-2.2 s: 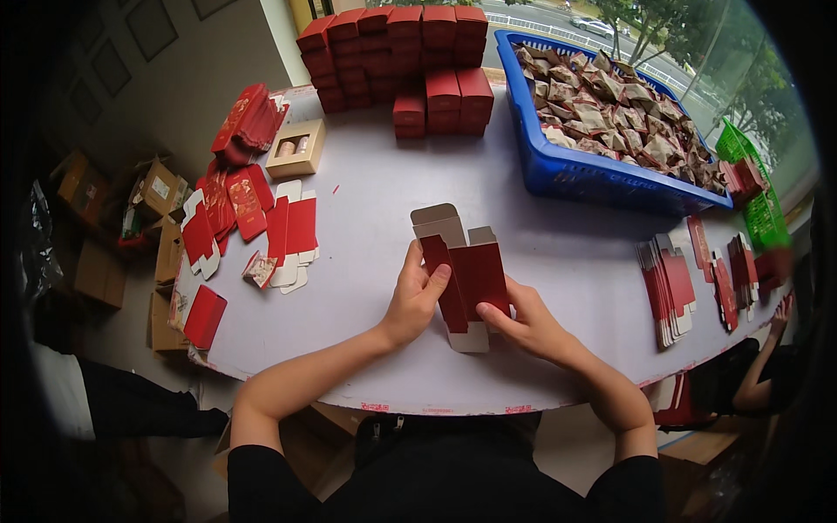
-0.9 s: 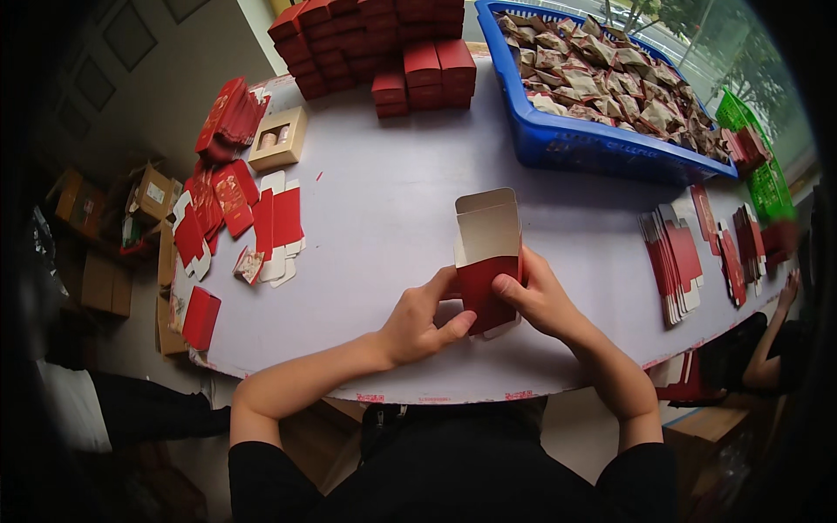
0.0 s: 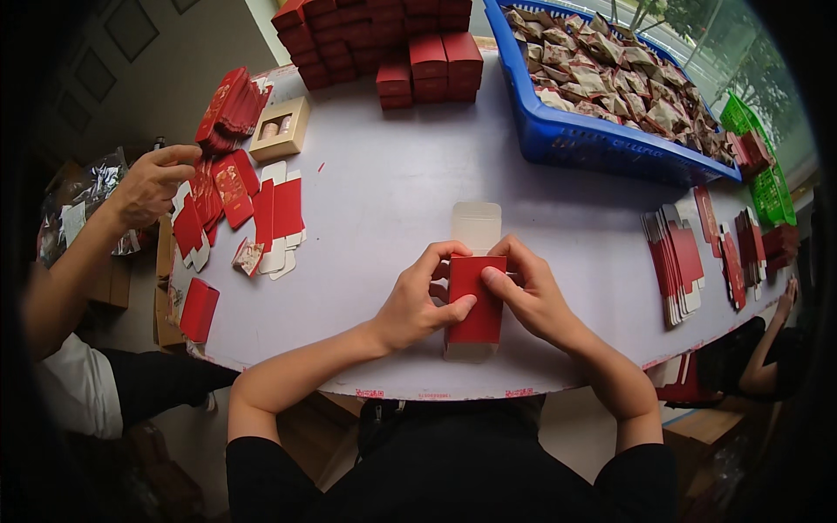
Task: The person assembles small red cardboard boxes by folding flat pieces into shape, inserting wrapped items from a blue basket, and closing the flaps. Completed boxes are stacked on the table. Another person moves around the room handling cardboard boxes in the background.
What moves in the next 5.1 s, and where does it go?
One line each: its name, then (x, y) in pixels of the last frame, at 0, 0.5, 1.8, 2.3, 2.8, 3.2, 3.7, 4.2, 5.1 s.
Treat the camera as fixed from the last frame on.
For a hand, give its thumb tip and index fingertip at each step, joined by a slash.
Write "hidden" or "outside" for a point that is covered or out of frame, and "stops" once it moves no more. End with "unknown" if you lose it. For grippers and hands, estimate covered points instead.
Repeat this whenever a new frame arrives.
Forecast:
small red cardboard box: (475, 298) (475, 300) (479, 288) (526, 196) (485, 232) (472, 256) (479, 260) (477, 261) (461, 272)
left hand: (473, 302)/(465, 250) (472, 297)/(452, 239) (477, 271)/(476, 231) (408, 204)/(468, 206) (475, 257)/(469, 222) (491, 277)/(468, 218) (497, 284)/(476, 231) (495, 286)/(474, 234) (470, 293)/(466, 248)
right hand: (485, 276)/(483, 262) (501, 269)/(496, 244) (499, 266)/(488, 230) (565, 210)/(561, 171) (500, 266)/(503, 223) (588, 179)/(582, 157) (630, 104)/(631, 98) (634, 102)/(635, 99) (624, 78)/(625, 73)

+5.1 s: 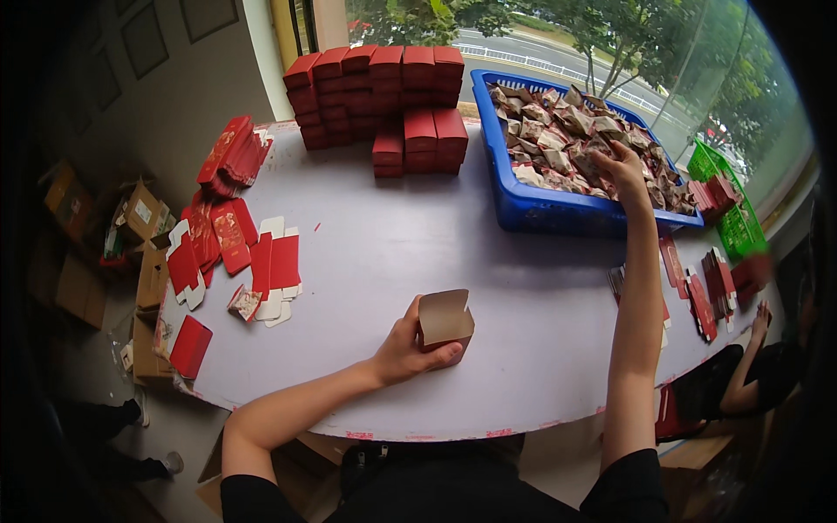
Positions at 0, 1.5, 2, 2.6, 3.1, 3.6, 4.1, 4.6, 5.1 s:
small red cardboard box: (445, 327) (433, 303) (455, 327) (447, 312) (450, 309) (442, 309) (451, 318) (463, 335) (464, 335)
wrapped snack packet: (602, 150) (433, 306) (454, 329) (445, 312) hidden hidden hidden hidden hidden
wrapped snack packet: hidden hidden (560, 151) (506, 293) (512, 305) (494, 312) (491, 323) (461, 311) (466, 313)
left hand: (453, 346)/(449, 306) (441, 325)/(431, 281) (455, 355)/(464, 307) (453, 337)/(444, 294) (437, 326)/(447, 278) (444, 336)/(442, 267) (450, 349)/(453, 294) (457, 357)/(461, 308) (454, 351)/(450, 291)
right hand: (592, 149)/(594, 142) (512, 190)/(518, 174) (548, 161)/(555, 142) (509, 304)/(513, 284) (477, 321)/(490, 292) (470, 322)/(482, 290) (463, 332)/(511, 297) (471, 315)/(477, 306) (461, 322)/(470, 312)

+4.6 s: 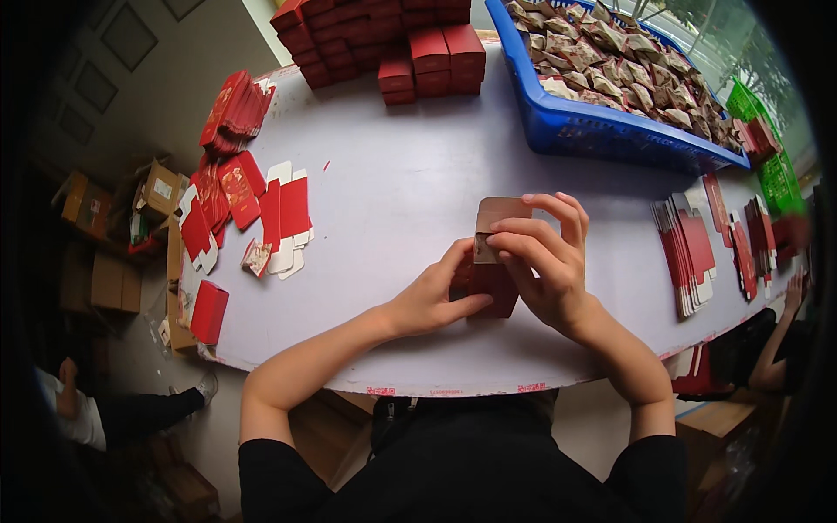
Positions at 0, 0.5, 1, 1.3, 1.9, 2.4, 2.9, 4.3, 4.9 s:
small red cardboard box: (492, 275) (492, 276) (492, 264) (495, 267) (495, 272) (486, 264) (484, 263) (397, 56) (389, 54)
left hand: (486, 300)/(489, 244) (482, 294)/(474, 225) (481, 288)/(482, 249) (483, 292)/(482, 255) (484, 298)/(467, 239) (478, 280)/(457, 213) (484, 316)/(489, 223) (459, 225)/(447, 187) (453, 235)/(451, 200)
right hand: (499, 253)/(505, 242) (488, 260)/(497, 249) (537, 210)/(522, 185) (503, 244)/(474, 223) (504, 244)/(500, 228) (493, 253)/(482, 226) (492, 243)/(483, 215) (396, 84)/(376, 62) (679, 146)/(692, 128)

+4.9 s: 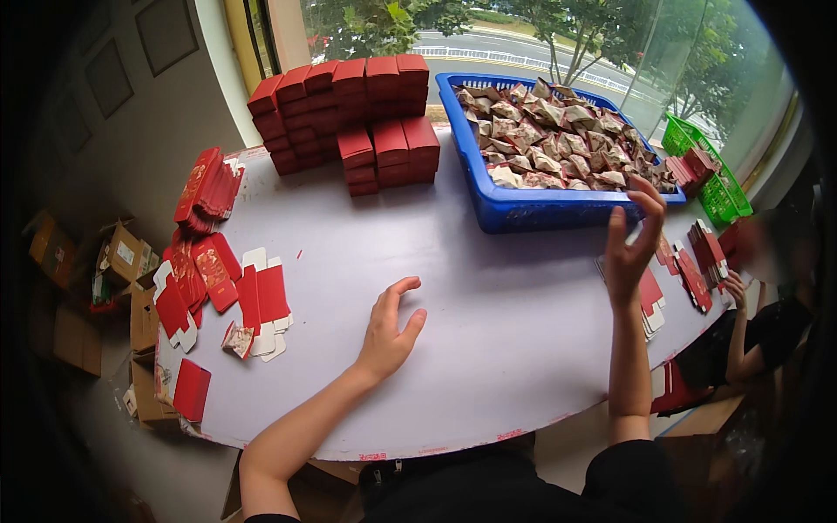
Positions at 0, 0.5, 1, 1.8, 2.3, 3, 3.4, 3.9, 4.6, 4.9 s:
small red cardboard box: hidden (630, 278) (642, 264) (447, 353) (463, 313) (464, 339) (458, 346) (465, 361) (465, 375) (472, 373)
left hand: (420, 314)/(415, 283) (412, 514)/outside unknown
right hand: (611, 210)/(621, 193) (621, 301)/(644, 264) (629, 285)/(652, 253) (458, 383)/(458, 330) (473, 346)/(484, 323) (497, 355)/(468, 321) (469, 354)/(476, 286) (475, 346)/(465, 328) (482, 347)/(478, 335) (485, 334)/(481, 322)

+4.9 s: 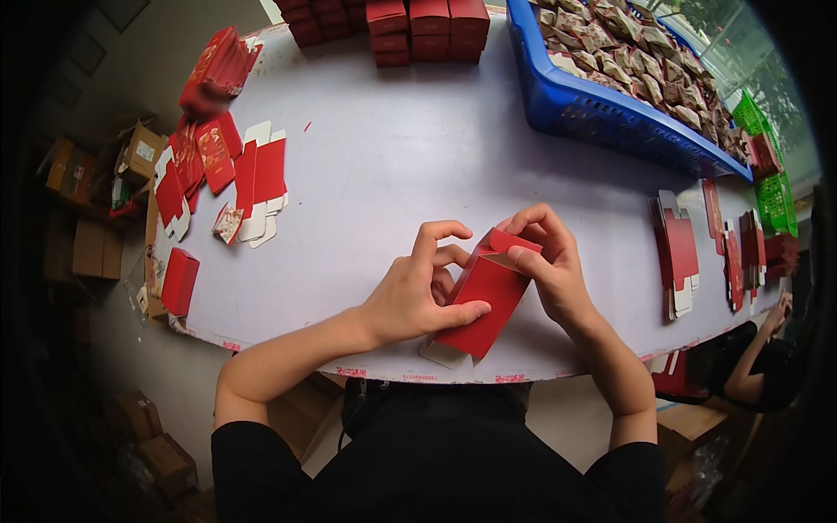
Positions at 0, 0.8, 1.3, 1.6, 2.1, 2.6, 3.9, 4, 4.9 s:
small red cardboard box: (485, 295) (507, 186) (458, 240) (474, 252) (479, 254) (446, 220) (453, 235) (455, 237) (426, 219)
wrapped snack packet: hidden hidden hidden hidden (578, 28) (592, 3) (453, 218) (455, 220) (419, 190)
wrapped snack packet: hidden hidden hidden hidden hidden hidden (571, 59) (575, 59) (424, 139)
left hand: (481, 308)/(459, 235) (417, 231)/(435, 188) (464, 264)/(444, 222) (479, 279)/(461, 237) (481, 279)/(466, 239) (459, 234)/(435, 201) (466, 259)/(454, 204) (467, 259)/(454, 208) (444, 232)/(420, 177)
right hand: (512, 249)/(510, 234) (542, 229)/(548, 171) (523, 240)/(502, 199) (577, 47)/(571, 12) (571, 47)/(568, 24) (601, 24)/(610, 6) (564, 53)/(570, 71) (575, 47)/(577, 60) (466, 122)/(467, 108)

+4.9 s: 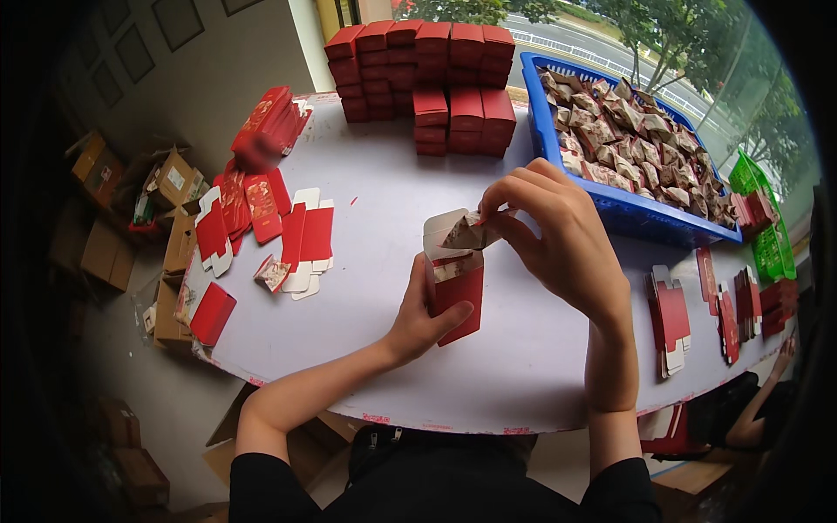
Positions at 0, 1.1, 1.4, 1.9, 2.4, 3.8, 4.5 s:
small red cardboard box: (455, 293) (452, 298) (445, 279) (478, 316) (477, 342) (493, 348) (486, 340)
wrapped snack packet: (467, 233) (448, 241) (444, 242) (484, 280) hidden hidden hidden
left hand: (470, 304)/(451, 258) (464, 301)/(444, 257) (454, 273)/(443, 241) (488, 319)/(461, 252) (488, 338)/(476, 306) (496, 365)/(487, 297) (493, 360)/(491, 300)
right hand: (498, 221)/(500, 212) (465, 272)/(453, 266) (476, 251)/(458, 214) (478, 378)/(514, 261) (489, 377)/(495, 299) (513, 328)/(505, 311) (514, 332)/(498, 317)

